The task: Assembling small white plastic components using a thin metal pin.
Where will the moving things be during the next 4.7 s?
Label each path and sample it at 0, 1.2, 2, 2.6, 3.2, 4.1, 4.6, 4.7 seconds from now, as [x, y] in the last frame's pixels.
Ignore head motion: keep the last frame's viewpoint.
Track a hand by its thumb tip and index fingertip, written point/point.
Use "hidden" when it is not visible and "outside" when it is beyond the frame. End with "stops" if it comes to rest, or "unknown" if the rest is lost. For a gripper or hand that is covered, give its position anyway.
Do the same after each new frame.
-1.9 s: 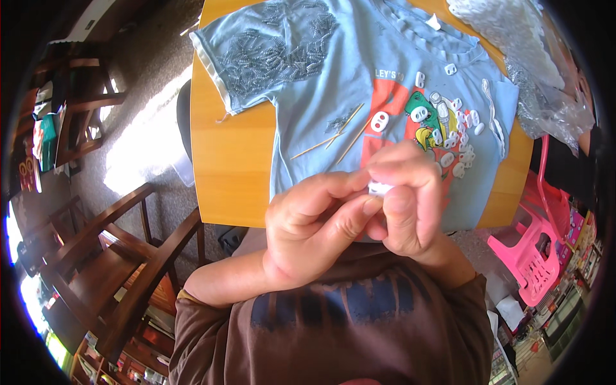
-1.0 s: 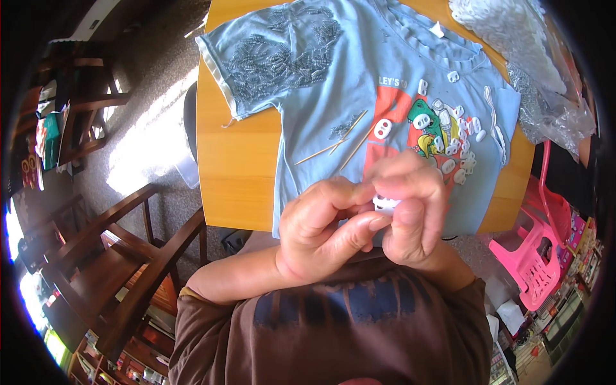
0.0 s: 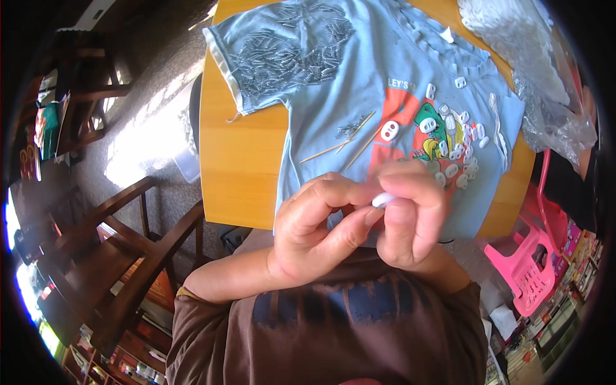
white plastic cord lock housing: [430, 91] [430, 91] [430, 91] [430, 91] [430, 91] [438, 118] [444, 140] [438, 150]
left hand: [371, 218]/[369, 193] [249, 336]/[252, 338] [347, 133]/[366, 116] [345, 125]/[355, 118] [375, 187]/[410, 181] [427, 101]/[432, 85] [440, 142]/[444, 127] [434, 153]/[439, 136]
right hand: [386, 206]/[386, 178] [504, 175]/[503, 151] [477, 160]/[479, 141] [463, 151]/[464, 139] [412, 201]/[420, 189] [433, 195]/[429, 193] [475, 157]/[464, 150] [472, 158]/[461, 149]

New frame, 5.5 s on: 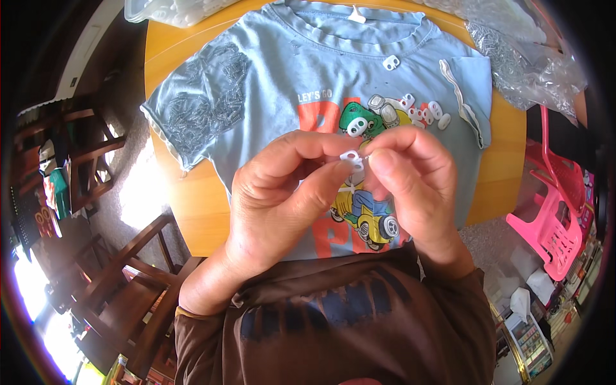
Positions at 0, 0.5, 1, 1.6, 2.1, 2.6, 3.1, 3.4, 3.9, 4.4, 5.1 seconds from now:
white plastic cord lock housing: [352, 161] [353, 167] [348, 164] [342, 163] [337, 162] [335, 170] [248, 188] [241, 193] [258, 199] [283, 194] [293, 190]
white plastic two-hole plunger: [310, 150] [310, 150] [310, 150] [310, 150] [310, 150] [310, 150] [310, 150] [310, 150] [306, 165] [303, 177] [298, 182]
small metal spring: hidden hidden hidden hidden [346, 174] [302, 180] [262, 187] [255, 190] [275, 195] [303, 188] hidden
left hand: [341, 178]/[350, 148] [342, 179]/[348, 157] [340, 177]/[341, 158] [337, 175]/[337, 158] [329, 175]/[334, 150] [329, 187]/[328, 167] [246, 195]/[239, 183] [238, 199]/[235, 187] [256, 204]/[252, 189] [282, 193]/[278, 182] [293, 202]/[292, 185]
right hand: [380, 159]/[369, 155] [376, 165]/[367, 157] [369, 165]/[362, 159] [359, 169]/[361, 155] [356, 171]/[360, 158] [349, 182]/[351, 168] [347, 169]/[343, 147] [329, 154]/[319, 140] [321, 169]/[320, 157] [329, 188]/[313, 158] [317, 188]/[306, 167]

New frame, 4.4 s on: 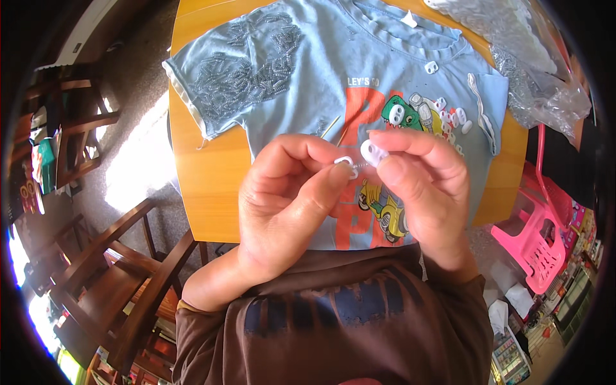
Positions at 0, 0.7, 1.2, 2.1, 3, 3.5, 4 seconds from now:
white plastic cord lock housing: [346, 167] [354, 166] [356, 168] [369, 191] [369, 185] [368, 183] [360, 183]
white plastic two-hole plunger: [373, 152] [365, 157] [365, 158] [373, 182] [373, 177] [372, 184] [371, 190]
left hand: [340, 168]/[334, 157] [345, 180]/[346, 162] [345, 181]/[349, 149] [357, 211]/[361, 164] [358, 206]/[361, 167] [362, 202]/[366, 182] [348, 195]/[352, 163]
right hand: [389, 167]/[379, 137] [372, 168]/[373, 143] [376, 168]/[372, 144] [366, 205]/[369, 166] [379, 193]/[368, 162] [378, 186]/[370, 166] [363, 196]/[357, 160]

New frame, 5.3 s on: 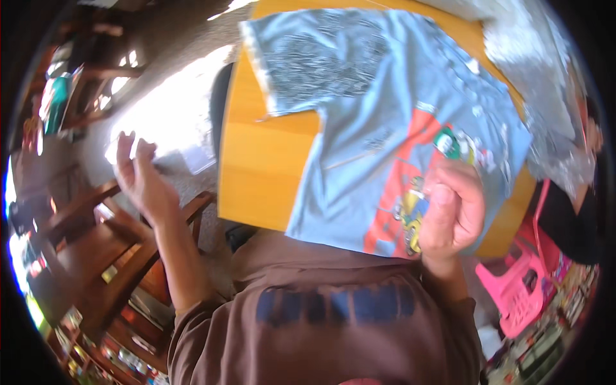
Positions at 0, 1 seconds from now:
left hand: [144, 143]/[131, 134] [477, 116]/[483, 110]
right hand: [440, 188]/[443, 170] [526, 211]/[533, 191]

